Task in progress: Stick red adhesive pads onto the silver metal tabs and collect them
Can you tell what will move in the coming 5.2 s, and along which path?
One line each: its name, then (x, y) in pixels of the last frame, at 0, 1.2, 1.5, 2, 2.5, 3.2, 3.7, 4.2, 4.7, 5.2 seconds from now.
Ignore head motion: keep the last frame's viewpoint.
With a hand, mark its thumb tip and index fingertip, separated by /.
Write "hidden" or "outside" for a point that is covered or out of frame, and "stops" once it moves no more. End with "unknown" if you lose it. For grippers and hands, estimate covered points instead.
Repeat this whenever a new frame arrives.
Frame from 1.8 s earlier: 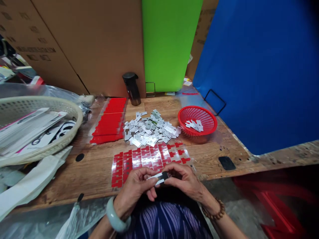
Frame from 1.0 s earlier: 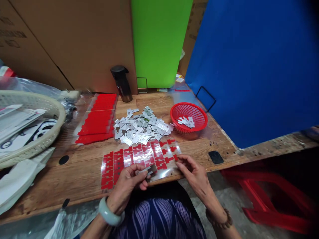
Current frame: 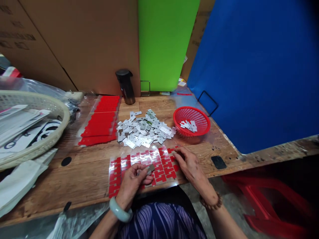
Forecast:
silver metal tab: (148, 171) (142, 160) (146, 157) (150, 151) (151, 150) (152, 158) (151, 176) stops
red adhesive pad: hidden hidden hidden hidden (160, 150) (164, 162) (157, 175) stops
left hand: (151, 168)/(147, 170) (146, 159)/(142, 158) (150, 156)/(146, 155) (154, 150)/(151, 150) (152, 150)/(150, 149) (153, 164)/(151, 155) (157, 182)/(154, 170) (159, 183)/(155, 171) (157, 182)/(154, 171) (160, 180)/(155, 170)
right hand: (176, 155)/(174, 153) (168, 149)/(165, 148) (168, 149)/(165, 147) (168, 147)/(165, 149) (164, 151)/(164, 152) (168, 160)/(170, 163) (162, 174)/(164, 177) stops

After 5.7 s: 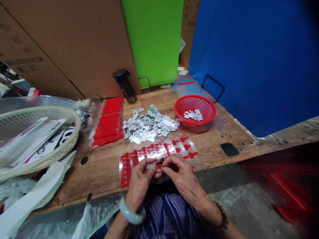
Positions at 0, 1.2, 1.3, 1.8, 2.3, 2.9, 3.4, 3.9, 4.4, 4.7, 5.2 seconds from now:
silver metal tab: (155, 164) (155, 167) (155, 167) (155, 168) (155, 166) (155, 167) (156, 168) (156, 171) (154, 171) stops
red adhesive pad: (159, 165) (160, 166) (160, 166) (160, 166) (160, 165) (160, 165) (162, 165) (163, 170) (161, 172) (161, 170) (158, 170)
left hand: (161, 166)/(157, 161) (160, 169)/(157, 162) (160, 169)/(157, 162) (161, 168)/(157, 161) (160, 168)/(157, 162) (159, 169)/(157, 162) (160, 169)/(158, 163) (161, 173)/(160, 167) (162, 170)/(159, 167) (159, 168)/(158, 165) (159, 167)/(156, 164)
right hand: (164, 167)/(164, 170) (167, 163)/(165, 166) (166, 163)/(165, 166) (166, 163)/(165, 164) (166, 162)/(164, 163) (165, 162)/(164, 162) (165, 156)/(166, 165) (164, 162)/(166, 170) (160, 168)/(164, 170) (162, 162)/(163, 170) (158, 170)/(162, 171)

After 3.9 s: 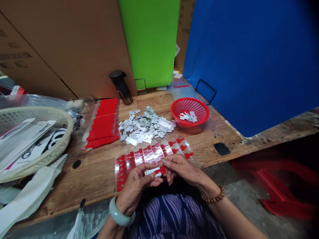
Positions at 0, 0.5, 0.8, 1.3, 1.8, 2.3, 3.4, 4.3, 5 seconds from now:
silver metal tab: hidden hidden hidden hidden hidden hidden (165, 120) (155, 162) (154, 168)
left hand: (159, 173)/(157, 168) (160, 170)/(157, 168) (158, 169)/(156, 166) (157, 168)/(154, 165) (158, 163)/(158, 164) (150, 158)/(150, 158) (149, 158)/(148, 159) (155, 158)/(153, 157) (157, 165)/(152, 164)
right hand: (162, 162)/(164, 170) (158, 169)/(162, 170) (161, 163)/(161, 171) (157, 170)/(159, 172) (161, 167)/(166, 168) (169, 126)/(168, 127) (170, 123)/(169, 128) (163, 166)/(159, 160) (170, 167)/(166, 156)

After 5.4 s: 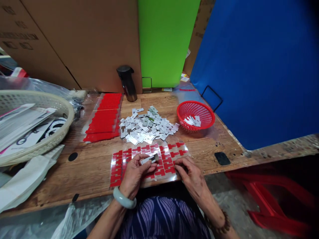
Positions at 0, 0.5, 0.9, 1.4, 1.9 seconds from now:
silver metal tab: (150, 159) (158, 162) stops
left hand: (152, 161)/(148, 156) (162, 163)/(158, 160) stops
right hand: (178, 164)/(175, 167) (176, 168)/(174, 171) (177, 170)/(171, 169) (176, 174)/(174, 177) (176, 176)/(177, 180)

